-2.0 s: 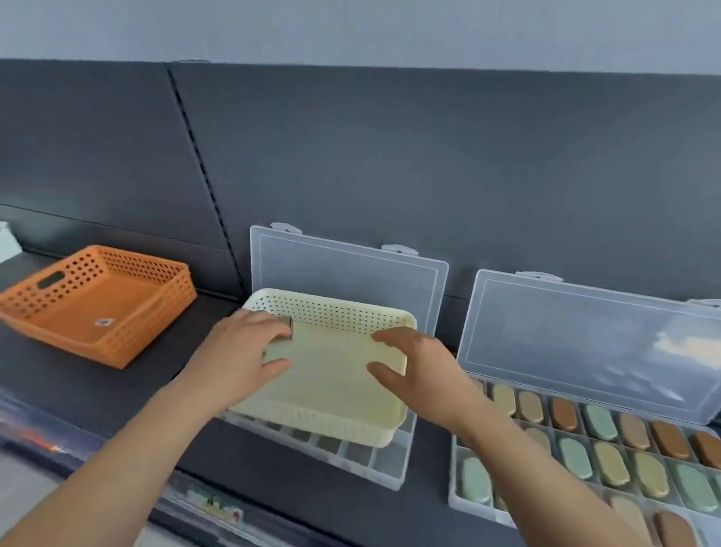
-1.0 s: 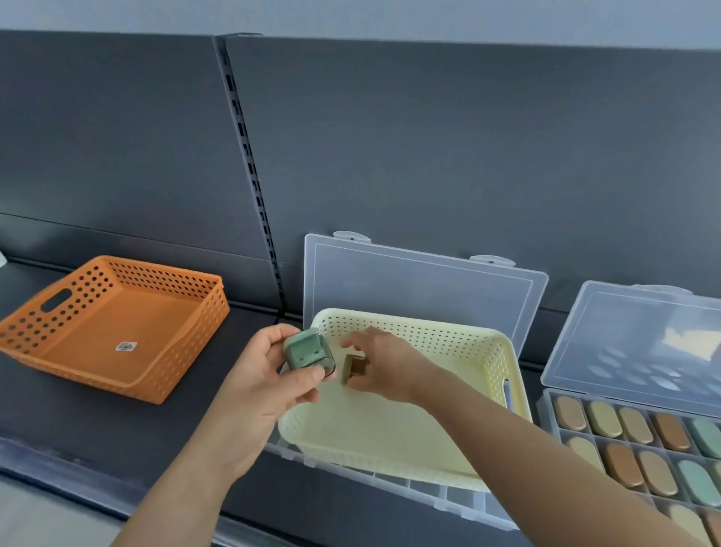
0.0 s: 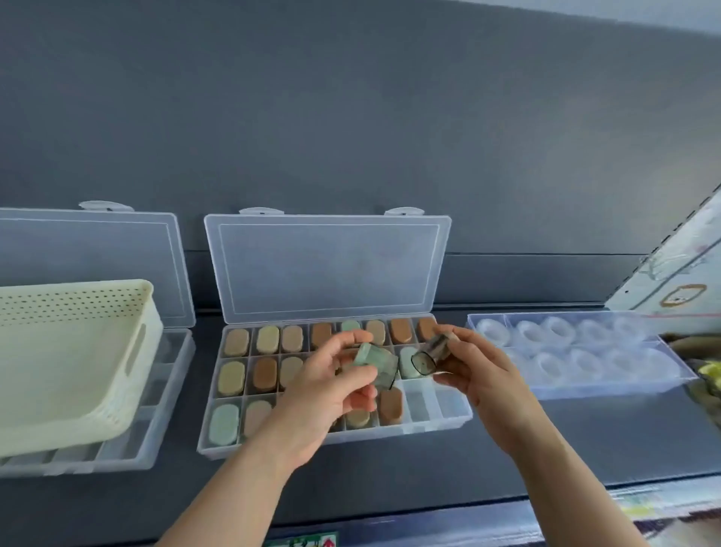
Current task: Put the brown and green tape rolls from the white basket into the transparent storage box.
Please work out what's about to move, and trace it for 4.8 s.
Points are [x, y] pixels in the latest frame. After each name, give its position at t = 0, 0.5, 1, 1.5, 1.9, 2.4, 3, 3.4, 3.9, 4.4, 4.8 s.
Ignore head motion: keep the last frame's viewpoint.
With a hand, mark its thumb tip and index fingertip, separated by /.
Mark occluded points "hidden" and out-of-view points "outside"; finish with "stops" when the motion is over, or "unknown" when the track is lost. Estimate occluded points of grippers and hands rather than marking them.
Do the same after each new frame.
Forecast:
green tape roll: [376, 364] [427, 399] [434, 404] [415, 412] [398, 419] hidden hidden hidden hidden hidden hidden
brown tape roll: [431, 354] [475, 370] [465, 393] [445, 404] [424, 414] hidden hidden hidden hidden hidden hidden
large cream perforated basket: [62, 367] [62, 367] [62, 367] [62, 367] [62, 367] [21, 364] outside hidden hidden outside outside
left hand: [381, 373]/[379, 341] [432, 411]/[427, 367] [431, 398]/[420, 356] [308, 385]/[300, 353] outside outside unknown
right hand: [450, 340]/[430, 333] [481, 374]/[476, 349] [460, 404]/[447, 371] [365, 389]/[357, 346] [121, 377]/[160, 327] [44, 383]/[82, 349] outside outside unknown

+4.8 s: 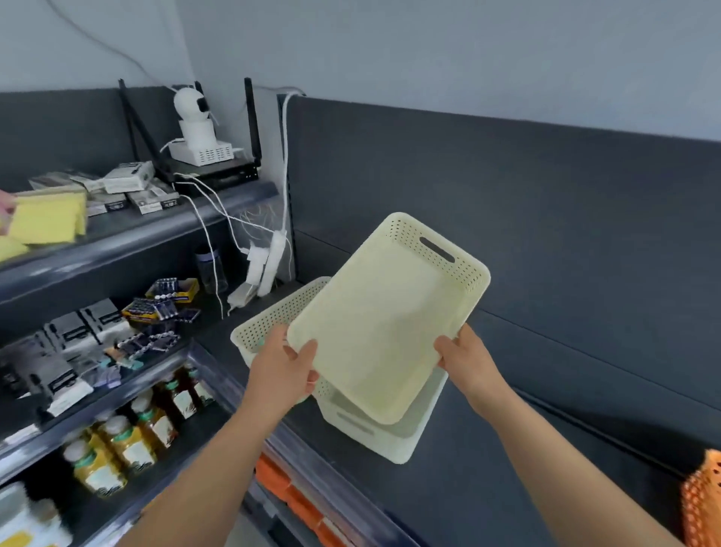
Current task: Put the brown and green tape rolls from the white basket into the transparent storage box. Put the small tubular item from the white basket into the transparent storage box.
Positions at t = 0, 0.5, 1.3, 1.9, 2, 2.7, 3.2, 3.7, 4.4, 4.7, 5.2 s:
large cream perforated basket: [389, 316] [403, 358] [416, 363] stops
small white perforated basket: [274, 325] [274, 325] [274, 325] [297, 327] [293, 319] [332, 299] outside hidden hidden outside outside
left hand: [313, 338]/[304, 328] [343, 353]/[320, 367] [266, 315]/[267, 303] [269, 314]/[282, 312] [265, 306]/[279, 302] [312, 281]/[332, 265] outside unknown
right hand: [440, 345]/[428, 329] [461, 384]/[457, 383] [316, 321]/[339, 302] [309, 337]/[322, 334] [298, 330]/[315, 325] [367, 345]/[367, 308] unknown

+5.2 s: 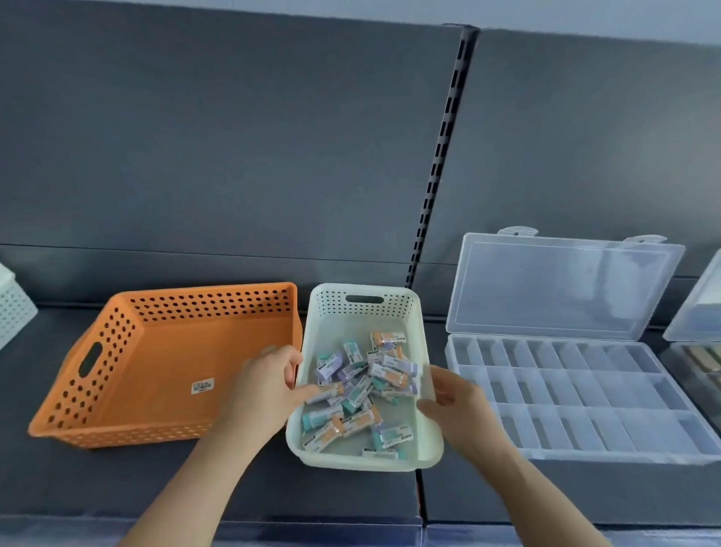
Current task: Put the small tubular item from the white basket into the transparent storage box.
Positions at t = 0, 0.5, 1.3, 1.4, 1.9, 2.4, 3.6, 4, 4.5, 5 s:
small teal-capped tube: hidden hidden [351, 351] [351, 351] [370, 333] [391, 314] [462, 351] stops
small orange-capped tube: hidden hidden [375, 354] [375, 354] [393, 327] [500, 324] [492, 356] stops
small orange-capped tube: hidden [394, 375] [299, 331] [307, 335] [338, 317] [364, 302] hidden [499, 312] [528, 348] [520, 357]
small purple-capped tube: hidden hidden [390, 327] [387, 333] [421, 314] [538, 325] [508, 344] [566, 332] [575, 336] [560, 347]
left hand: [321, 382]/[305, 359] [395, 375]/[395, 356] [310, 329]/[318, 331] [318, 310]/[324, 334] [361, 332]/[346, 330] [391, 310]/[387, 301] [468, 344]/[460, 327] [498, 295]/[508, 299] [529, 342]/[527, 342] [533, 351]/[518, 339]
right hand: [427, 408]/[405, 386] [432, 356]/[420, 347] [386, 334]/[376, 332] [382, 343]/[372, 339] [402, 329]/[407, 323] [508, 322]/[510, 320] [491, 344]/[490, 344] [569, 331]/[544, 320] [578, 338]/[572, 333] [563, 344]/[560, 344]

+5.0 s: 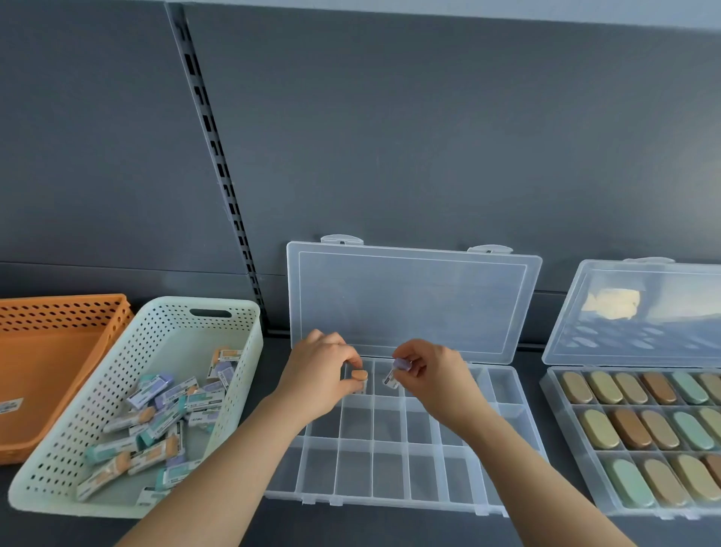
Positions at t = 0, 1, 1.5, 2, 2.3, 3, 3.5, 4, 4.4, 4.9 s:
small purple-capped tube: hidden hidden [167, 392] [162, 379] [159, 371] [136, 366] [362, 351] [423, 375] [425, 388] [426, 388]
small orange-capped tube: [226, 354] [226, 354] [226, 354] [226, 354] [226, 354] [196, 334] [437, 351] [471, 371] [456, 382] [452, 388]
small teal-capped tube: hidden hidden [93, 377] [131, 371] [151, 368] [110, 363] [334, 359] [417, 358] [421, 373] [404, 341]
small teal-capped tube: hidden [203, 401] [198, 400] [222, 325] [210, 328] [232, 311] [477, 341] [506, 359] [480, 367] [471, 376]
left hand: [371, 375]/[363, 361] [180, 427]/[184, 395] [101, 363]/[124, 350] [173, 397]/[185, 382] [161, 374]/[164, 362] [149, 356]/[148, 342] [358, 360]/[365, 329] [413, 371]/[412, 369] [422, 382]/[414, 378] [430, 345]/[421, 354]
right hand: [404, 368]/[397, 368] [258, 365]/[250, 351] [193, 399]/[190, 386] [222, 331]/[208, 314] [205, 339]/[199, 331] [208, 320]/[215, 322] [450, 339]/[454, 340] [482, 354]/[483, 355] [458, 366]/[462, 367] [447, 377]/[451, 372]

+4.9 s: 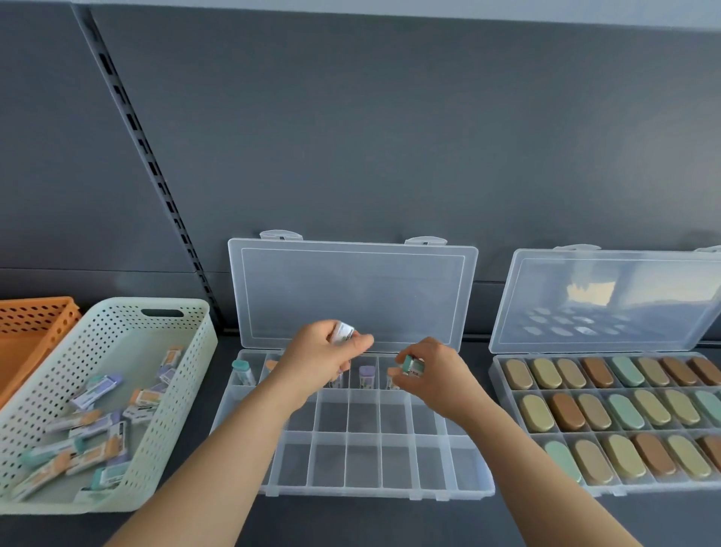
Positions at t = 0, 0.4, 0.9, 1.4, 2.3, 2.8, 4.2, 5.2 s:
small teal-capped tube: [342, 333] [402, 331] [423, 371] [426, 375] [424, 376] hidden [423, 374] [423, 374]
small teal-capped tube: [412, 365] [466, 355] [470, 357] [454, 368] [446, 376] [433, 376] stops
small orange-capped tube: [171, 358] [171, 358] [171, 358] [171, 358] [171, 358] [171, 358] hidden [153, 345]
small purple-capped tube: [167, 374] [167, 374] [167, 374] [167, 374] [167, 374] [167, 374] [155, 367] [172, 327]
left hand: [367, 336]/[360, 345] [402, 341]/[397, 330] [421, 367]/[428, 342] [430, 370]/[433, 348] [421, 359]/[421, 339] [415, 358]/[408, 342] [5, 368]/[20, 352] [111, 377]/[113, 368]
right hand: [390, 368]/[396, 363] [461, 338]/[449, 333] [477, 345]/[473, 336] [457, 359]/[452, 349] [448, 364]/[440, 354] [438, 356]/[434, 335] [153, 371]/[162, 360] [145, 335]/[164, 337]

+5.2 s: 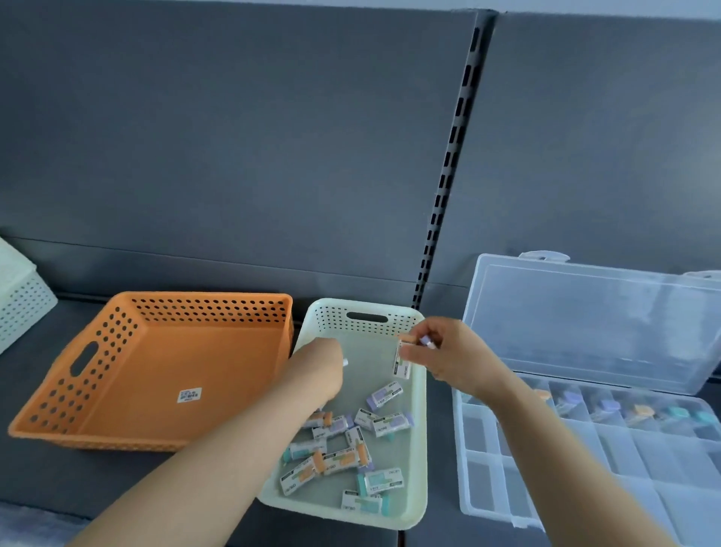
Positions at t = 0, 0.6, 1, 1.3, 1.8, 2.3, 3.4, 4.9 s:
small purple-capped tube: hidden [486, 404] [487, 426] [486, 431] [491, 437] hidden hidden hidden
small orange-capped tube: [403, 358] [559, 399] [573, 433] [526, 436] [517, 444] hidden hidden hidden
small orange-capped tube: hidden [465, 386] [472, 398] [477, 405] [488, 393] [575, 431] [560, 450] hidden
small purple-capped tube: [427, 342] [623, 409] [628, 431] [563, 428] [562, 427] [648, 440] [600, 457] hidden
small orange-capped tube: [340, 459] [340, 459] [340, 459] [340, 459] [340, 459] [340, 459] [340, 459] [307, 377]
left hand: [328, 377]/[326, 368] [481, 407]/[473, 406] [482, 423]/[486, 429] [495, 430]/[483, 420] [485, 385]/[502, 388] [574, 429]/[581, 422] [568, 440]/[562, 411] [319, 386]/[317, 380]
right hand: [398, 347]/[409, 350] [572, 391]/[578, 396] [580, 419]/[583, 423] [528, 421]/[526, 423] [521, 431]/[520, 413] [638, 429]/[631, 409] [586, 442]/[574, 434] [382, 407]/[375, 402]

